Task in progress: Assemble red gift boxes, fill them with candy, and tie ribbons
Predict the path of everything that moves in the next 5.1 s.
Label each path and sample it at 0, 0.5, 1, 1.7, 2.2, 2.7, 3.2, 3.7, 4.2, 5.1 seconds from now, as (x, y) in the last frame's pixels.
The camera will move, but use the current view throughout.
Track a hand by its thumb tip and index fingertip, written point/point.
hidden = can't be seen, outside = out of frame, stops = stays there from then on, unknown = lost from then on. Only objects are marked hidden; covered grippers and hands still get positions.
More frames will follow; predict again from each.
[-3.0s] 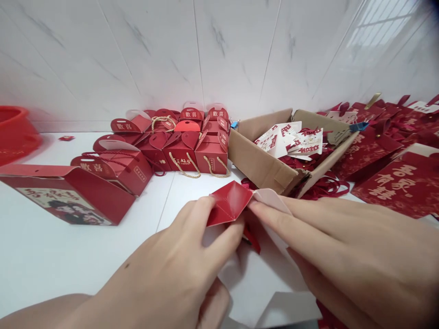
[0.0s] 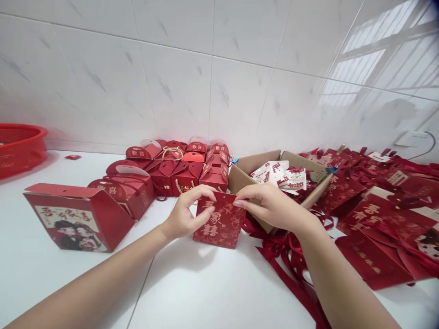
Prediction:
gold handle strap: hidden hidden hidden hidden hidden hidden (280, 167) (238, 239) (237, 251) (233, 287)
bunch of white printed cards: (280, 176) (280, 176) (280, 176) (280, 168) (272, 165) (267, 167) (272, 169) stops
left hand: (213, 207)/(216, 201) (217, 195)/(211, 201) (216, 194)/(211, 201) (214, 193)/(209, 202) (215, 193)/(211, 202) (214, 193)/(212, 200) (217, 197)/(211, 205) (221, 215)/(233, 213) (230, 228)/(233, 239) (242, 258)/(238, 270)
right hand: (238, 205)/(236, 213) (302, 148)/(298, 152) (303, 162)/(306, 159) (267, 161)/(260, 156) (292, 184)/(293, 182) (281, 182)/(283, 180) (282, 164)/(276, 160) (246, 230)/(247, 218) (240, 244)/(242, 236) (245, 290)/(245, 290)

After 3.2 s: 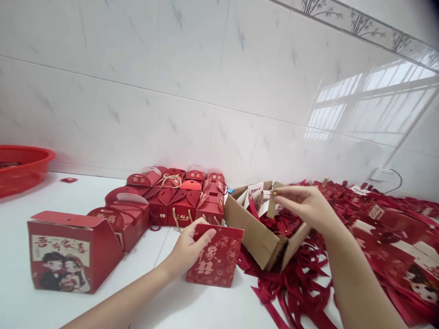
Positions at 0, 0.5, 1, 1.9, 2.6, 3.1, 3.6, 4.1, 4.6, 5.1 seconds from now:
red floral gift box: (215, 256) (219, 253) (219, 253) (219, 253) (215, 261) (213, 262) (217, 266) (217, 265) (218, 260) (219, 264)
gold handle strap: (273, 201) (237, 271) (237, 283) (234, 318) (237, 261) (231, 250) (233, 256) (229, 251) (235, 246) (245, 236)
left hand: (216, 228)/(209, 236) (223, 247)/(233, 245) (230, 259)/(233, 271) (242, 287)/(238, 303) (206, 242)/(218, 245) (202, 245)/(211, 252) (226, 245)/(220, 242) (218, 238)/(220, 239) (220, 237)/(226, 235) (219, 243)/(224, 241)
right hand: (274, 198)/(269, 193) (244, 262)/(245, 250) (239, 277)/(241, 268) (245, 323)/(245, 320) (233, 251)/(234, 250) (224, 241)/(223, 241) (227, 244)/(228, 234) (236, 261)/(237, 237) (246, 254)/(252, 266) (264, 240)/(261, 239)

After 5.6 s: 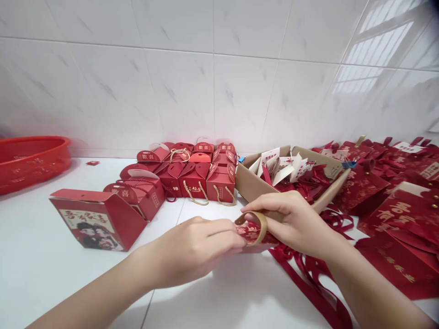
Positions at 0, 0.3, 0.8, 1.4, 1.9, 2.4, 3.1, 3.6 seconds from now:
red floral gift box: (247, 238) (242, 237) (240, 236) (247, 240) (248, 243) (242, 243) (240, 236) (237, 237)
gold handle strap: (254, 228) (255, 237) (256, 238) (257, 236) (258, 240) (256, 248) (254, 227) (247, 224)
left hand: (228, 243)/(239, 252) (226, 243)/(240, 255) (228, 240)/(235, 246) (228, 236)/(237, 244) (232, 238)/(235, 240) (232, 239)/(239, 245) (234, 230)/(232, 238) (229, 223)/(236, 221)
right hand: (255, 215)/(241, 218) (251, 232)/(243, 235) (251, 235)/(245, 238) (257, 233)/(243, 241) (261, 236)/(246, 243) (253, 248)/(239, 245) (250, 230)/(249, 236) (249, 224)/(243, 230)

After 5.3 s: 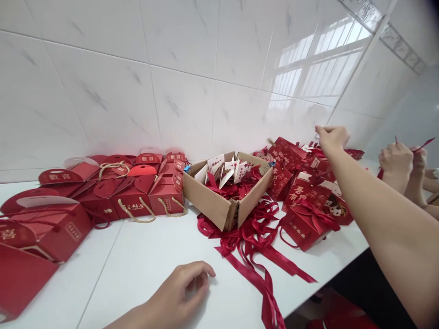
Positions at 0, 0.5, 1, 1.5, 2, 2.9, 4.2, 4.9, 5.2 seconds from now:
red gift box with cartoon couple: (21, 279) (21, 279) (88, 264) (135, 254) (171, 247) (169, 266) (161, 262) (154, 273) (151, 273)
right hand: (319, 123)/(319, 132) (303, 128)/(300, 134) unknown

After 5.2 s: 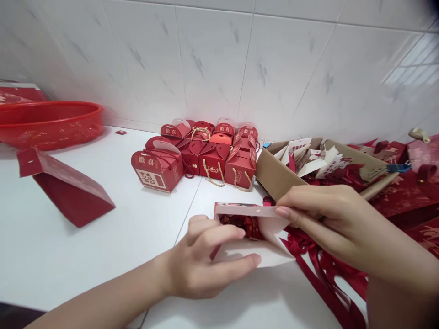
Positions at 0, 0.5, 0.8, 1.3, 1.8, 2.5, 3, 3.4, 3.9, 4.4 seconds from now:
red gift box with cartoon couple: (250, 233) (237, 232) (240, 235) (240, 232) (239, 232) (239, 231) (238, 232) (242, 225) (282, 206) (282, 206)
dark red handle strap: hidden hidden hidden hidden hidden hidden hidden (329, 160) (350, 160) (328, 173)
left hand: (232, 248)/(254, 259) (222, 209)/(222, 197) (221, 214)/(233, 215) (221, 211)/(236, 214) (221, 213)/(237, 215) (219, 214)/(236, 216) (221, 214)/(236, 216) (228, 203)/(231, 182) (361, 183)/(333, 201) (317, 194)/(315, 218)
right hand: (282, 212)/(285, 227) (267, 216)/(270, 215) (266, 220)/(272, 222) (310, 176)/(308, 181) unknown

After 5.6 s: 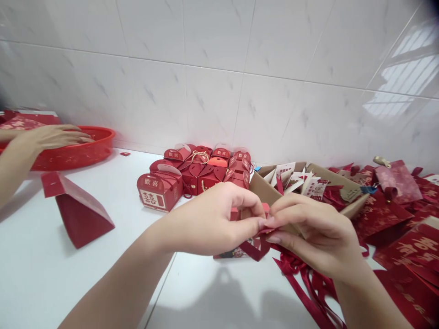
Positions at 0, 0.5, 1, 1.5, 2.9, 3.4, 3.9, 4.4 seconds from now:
red gift box with cartoon couple: (237, 239) (238, 233) (241, 227) (242, 225) (243, 231) (242, 234) (242, 238) (244, 232)
dark red handle strap: (257, 245) (260, 248) (265, 238) (276, 242) (255, 218) (254, 223) (255, 219) (241, 209)
left hand: (263, 223)/(265, 241) (232, 214)/(245, 200) (234, 210)/(237, 209) (223, 209)/(238, 211) (246, 211)/(246, 218) (245, 212)/(245, 220) (255, 220)/(247, 215) (220, 212)/(220, 217)
right hand: (271, 233)/(267, 229) (274, 248)/(270, 254) (259, 237)/(255, 244) (291, 241)/(278, 245) (260, 212)/(255, 216) (260, 212)/(253, 217) (254, 210)/(251, 205) (253, 211)/(252, 205)

